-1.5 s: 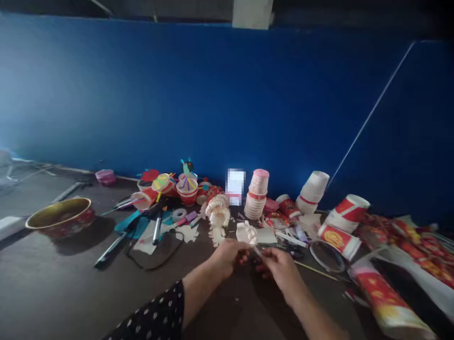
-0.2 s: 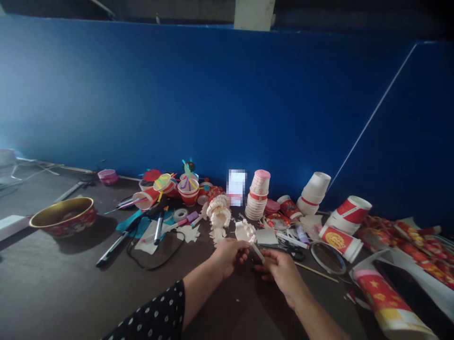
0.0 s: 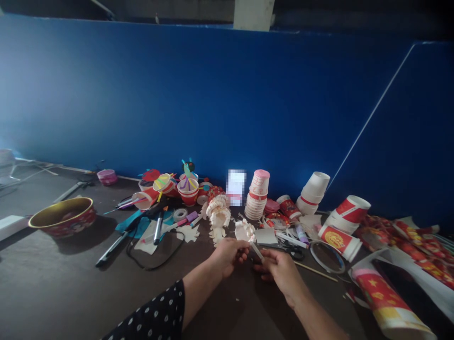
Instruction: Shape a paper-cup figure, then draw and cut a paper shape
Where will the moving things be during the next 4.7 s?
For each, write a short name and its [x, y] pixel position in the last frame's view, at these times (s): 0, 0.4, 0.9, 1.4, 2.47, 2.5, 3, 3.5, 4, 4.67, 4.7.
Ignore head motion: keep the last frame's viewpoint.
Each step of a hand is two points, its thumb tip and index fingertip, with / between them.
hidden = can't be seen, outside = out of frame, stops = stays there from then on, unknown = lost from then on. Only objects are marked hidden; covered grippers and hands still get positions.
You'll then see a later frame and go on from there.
left hand: [250, 242]/[248, 248] [249, 243]/[249, 248] [250, 244]/[250, 249] [252, 248]/[250, 253] [252, 247]/[250, 253] [252, 247]/[250, 253] [253, 248]/[251, 253] stops
right hand: [259, 258]/[256, 253] [257, 258]/[257, 258] [258, 255]/[259, 263] [258, 252]/[265, 266] [257, 250]/[264, 264] [257, 250]/[264, 264] [259, 249]/[263, 265] [259, 248]/[267, 264] [257, 249]/[258, 258] stops

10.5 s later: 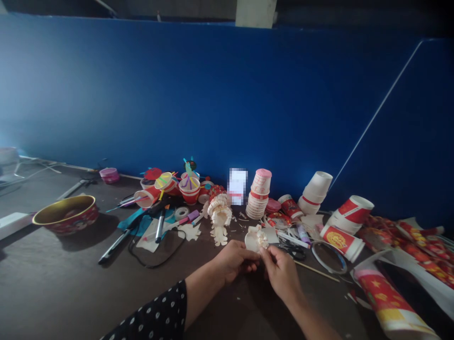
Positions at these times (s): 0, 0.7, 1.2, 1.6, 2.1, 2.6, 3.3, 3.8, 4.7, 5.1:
white paper-cup figure: [257, 239] [251, 236] [255, 240] [256, 240] [255, 241] [254, 242] [255, 240] [247, 232] [252, 237] [253, 238]
left hand: [262, 257]/[260, 258] [254, 248]/[253, 252] [256, 251]/[257, 256] [257, 246]/[258, 257] [256, 250]/[259, 258] [256, 252]/[257, 258] [256, 253]/[258, 257] [251, 242]/[255, 245] [256, 249]/[259, 251] [256, 249]/[261, 254]
right hand: [262, 248]/[264, 264] [260, 249]/[258, 255] [258, 251]/[261, 259] [259, 252]/[260, 258] [258, 253]/[258, 257] [257, 253]/[257, 257] [258, 252]/[259, 259] [263, 248]/[262, 253] [255, 251]/[258, 268] [258, 246]/[262, 258]

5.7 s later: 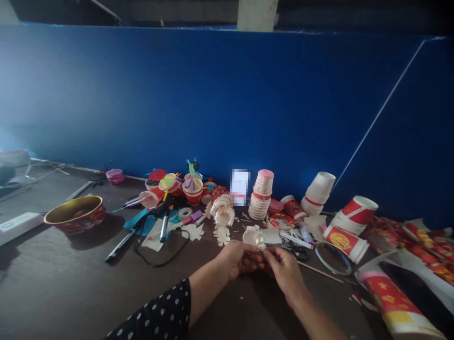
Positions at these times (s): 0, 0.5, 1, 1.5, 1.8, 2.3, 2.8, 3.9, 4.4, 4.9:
white paper-cup figure: [254, 238] [254, 237] [253, 237] [252, 236] [251, 235] [249, 234] [249, 233] [247, 231] stops
left hand: [257, 248]/[261, 252] [256, 247]/[261, 252] [255, 247]/[259, 251] [255, 246]/[258, 250] [254, 245]/[258, 249] [252, 243]/[255, 246] [252, 243]/[255, 246] [251, 240]/[253, 243] stops

